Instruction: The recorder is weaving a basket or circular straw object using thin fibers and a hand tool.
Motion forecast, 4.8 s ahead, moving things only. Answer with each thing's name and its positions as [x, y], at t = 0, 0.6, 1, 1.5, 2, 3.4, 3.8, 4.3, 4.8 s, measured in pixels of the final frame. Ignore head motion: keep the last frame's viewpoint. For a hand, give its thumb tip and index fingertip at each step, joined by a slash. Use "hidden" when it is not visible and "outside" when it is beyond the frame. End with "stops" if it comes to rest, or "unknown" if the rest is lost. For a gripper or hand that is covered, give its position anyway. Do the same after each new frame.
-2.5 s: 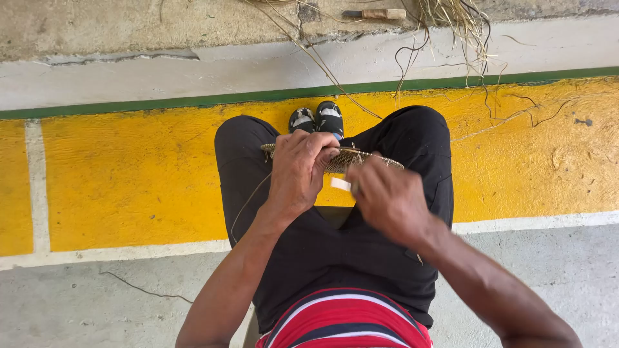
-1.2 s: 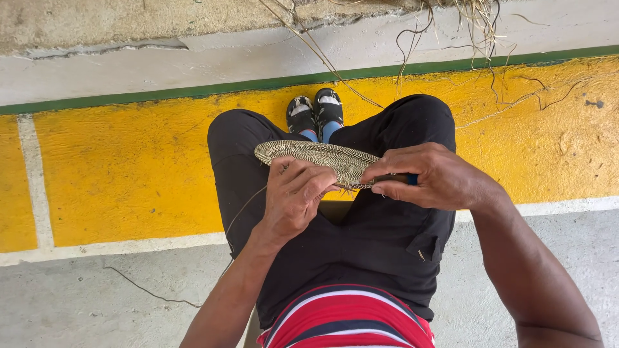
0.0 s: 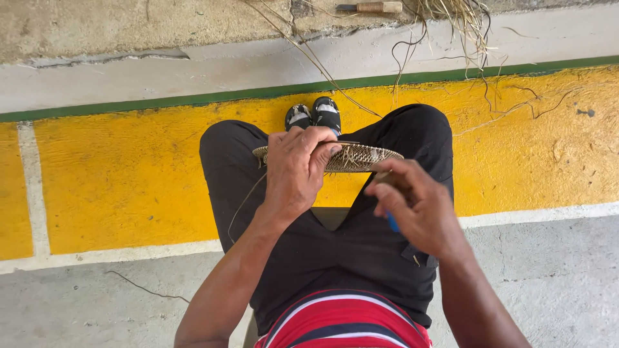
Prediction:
round woven straw disc: [329, 158] [329, 156] [327, 156] [320, 154] [312, 141] [311, 137] [311, 134] [308, 137] [323, 150]
blue-handled awl: [389, 205] [369, 189] [363, 203] [352, 196] [346, 176] [346, 169] [346, 166] [340, 169] [358, 189]
long dark fiber strand: [230, 237] [230, 238] [229, 238] [220, 235] [212, 217] [208, 211] [209, 209] [203, 214] [203, 208]
left hand: [341, 146]/[335, 138] [341, 152]/[341, 144] [339, 150]/[339, 147] [336, 154]/[335, 146] [324, 146]/[323, 130] [326, 141]/[321, 124] [328, 140]/[323, 123] [323, 134]/[318, 120] [274, 103]/[274, 95]
right hand: [380, 188]/[378, 166] [356, 183]/[361, 163] [351, 178]/[358, 161] [397, 43]/[393, 49] outside outside outside outside outside

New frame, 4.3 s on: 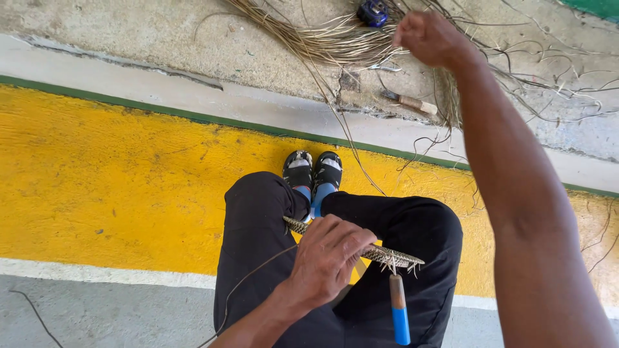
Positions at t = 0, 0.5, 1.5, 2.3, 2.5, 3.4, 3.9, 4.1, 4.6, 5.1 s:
round woven straw disc: [354, 245] [372, 267] stops
blue-handled awl: [399, 307] [417, 338] stops
small wooden-handled knife: [410, 102] [410, 102] [410, 102] [410, 102] [410, 102] [410, 110] [452, 120] [439, 243] [436, 268] [458, 265]
long pale straw strand: [392, 46] [428, 21] [338, 184] outside outside outside outside outside outside outside
left hand: [371, 248]/[373, 237] [337, 213]/[336, 201] [214, 225]/[226, 218] [423, 338]/[401, 342] [413, 329]/[395, 331] [372, 257]/[372, 258] [367, 249]/[370, 254] [387, 260]/[392, 269] [408, 296]/[407, 311] [400, 298]/[401, 313]
right hand: [400, 31]/[399, 39] [453, 5]/[422, 31] [526, 171]/[526, 173] [434, 274]/[428, 253] [435, 261]/[423, 248] [406, 112]/[400, 105] [461, 115]/[445, 129] [440, 223]/[427, 221] [419, 275]/[422, 253] [450, 257]/[457, 244]

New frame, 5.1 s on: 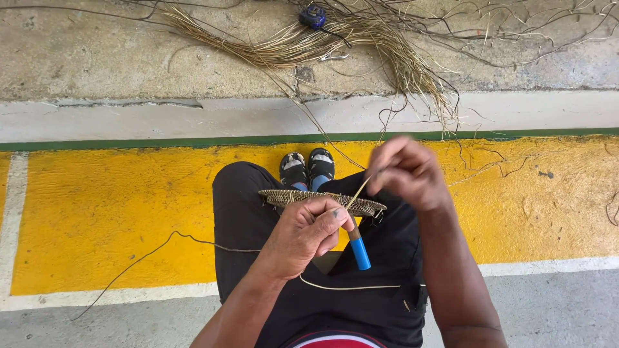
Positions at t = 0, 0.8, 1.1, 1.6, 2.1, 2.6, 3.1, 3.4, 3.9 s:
small wooden-handled knife: [385, 176] [365, 189] [367, 188] [399, 176] [373, 188] [357, 202] [351, 202] [361, 180] [347, 73]
long pale straw strand: [331, 288] [331, 308] [331, 307] [327, 309] [327, 312] [327, 310] [324, 312] [321, 315] [313, 308]
left hand: [340, 212]/[348, 228] [341, 203]/[337, 190] [342, 205]/[338, 190] [332, 206]/[329, 198] [333, 206]/[329, 201] [339, 208]/[338, 210] [334, 209]/[333, 216] [323, 217]/[326, 226] [306, 211]/[317, 227]
right hand: [382, 175]/[384, 162] [354, 188]/[351, 177] [360, 186]/[356, 176] [386, 170]/[382, 160] [366, 186]/[359, 178] [348, 206]/[342, 196] [346, 204]/[339, 187] [369, 178]/[360, 169] [336, 81]/[335, 78]

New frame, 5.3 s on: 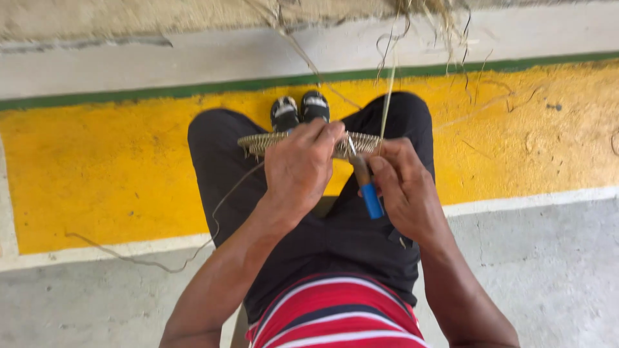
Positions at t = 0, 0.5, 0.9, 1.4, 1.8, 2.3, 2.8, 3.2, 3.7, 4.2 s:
round woven straw disc: [311, 145] [315, 149] [322, 154] [319, 157] [321, 156] [322, 156] [322, 160] [317, 160] [311, 163] [309, 161]
blue-handled awl: [367, 186] [360, 275] [369, 268] stops
long pale straw strand: [386, 111] [337, 238] [458, 159] [485, 135] [477, 161] [480, 168] [462, 133] [417, 196] [403, 164] hidden
long dark fiber strand: [215, 227] [218, 235] [222, 229] [223, 224] [219, 227] [219, 228] [215, 236] [208, 237] [203, 242] [203, 239]
left hand: [335, 141]/[340, 130] [340, 125]/[336, 122] [335, 128]/[331, 124] [330, 135]/[328, 131] [331, 139]/[325, 138] [332, 138]/[327, 136] [335, 152]/[332, 146] [341, 158]/[330, 155] [339, 158]/[330, 153] [331, 155]/[335, 141]
right hand: [374, 162]/[367, 157] [362, 280]/[359, 273] [396, 181]/[411, 179] [351, 163]/[357, 159] [354, 161]/[359, 156] [356, 160]/[360, 156] [362, 157]/[358, 145] [345, 123]/[341, 129] [370, 45]/[359, 67] unknown

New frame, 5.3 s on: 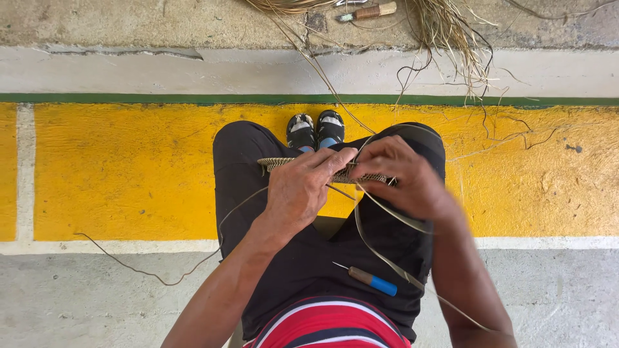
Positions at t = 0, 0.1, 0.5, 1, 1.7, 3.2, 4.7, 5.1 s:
long pale straw strand: [411, 224] [427, 249] [409, 252] [400, 206] [402, 236] [372, 214] [419, 210] [424, 206]
long dark fiber strand: [220, 235] [222, 235] [227, 234] [225, 236] [229, 239] [235, 234] [224, 236] [228, 235]
right hand: [362, 184]/[361, 169] [373, 167]/[367, 155] [354, 152]/[348, 148] [364, 142]/[361, 141] [371, 132]/[359, 133] [370, 158]/[371, 148] outside [382, 180]/[390, 179]

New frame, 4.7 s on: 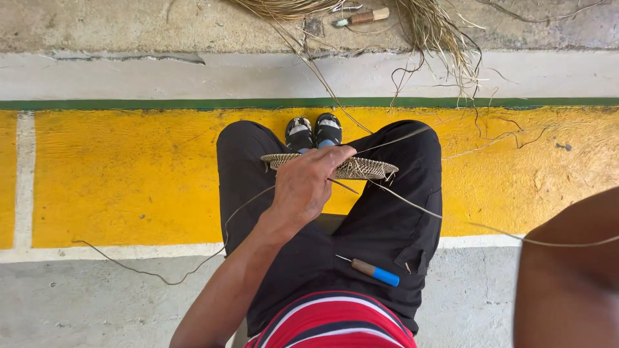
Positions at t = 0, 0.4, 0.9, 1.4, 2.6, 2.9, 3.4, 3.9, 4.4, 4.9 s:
long pale straw strand: [416, 205] [421, 201] [425, 236] [453, 218] [399, 272] [370, 266] [376, 213] [369, 203] [367, 200] [373, 207]
long dark fiber strand: [226, 234] [230, 233] [233, 234] [230, 237] [233, 237] [232, 238] [231, 236] [160, 283] [193, 155] [220, 202]
left hand: [329, 169]/[351, 148] [333, 165]/[354, 147] [336, 165]/[355, 147] [336, 164]/[354, 149] [335, 173]/[358, 156] [339, 176]/[358, 163] [348, 169]/[359, 155] [329, 162]/[331, 158] [327, 146]/[333, 141] [327, 163]/[337, 157]
right hand: [608, 61]/outside [380, 178]/[387, 175] [360, 175]/[362, 170] [367, 178]/[375, 173] [363, 152]/[355, 145] [369, 106]/[362, 112] [371, 171]/[363, 157] [371, 172]/[361, 161] [368, 170]/[360, 161] [365, 170]/[359, 162]

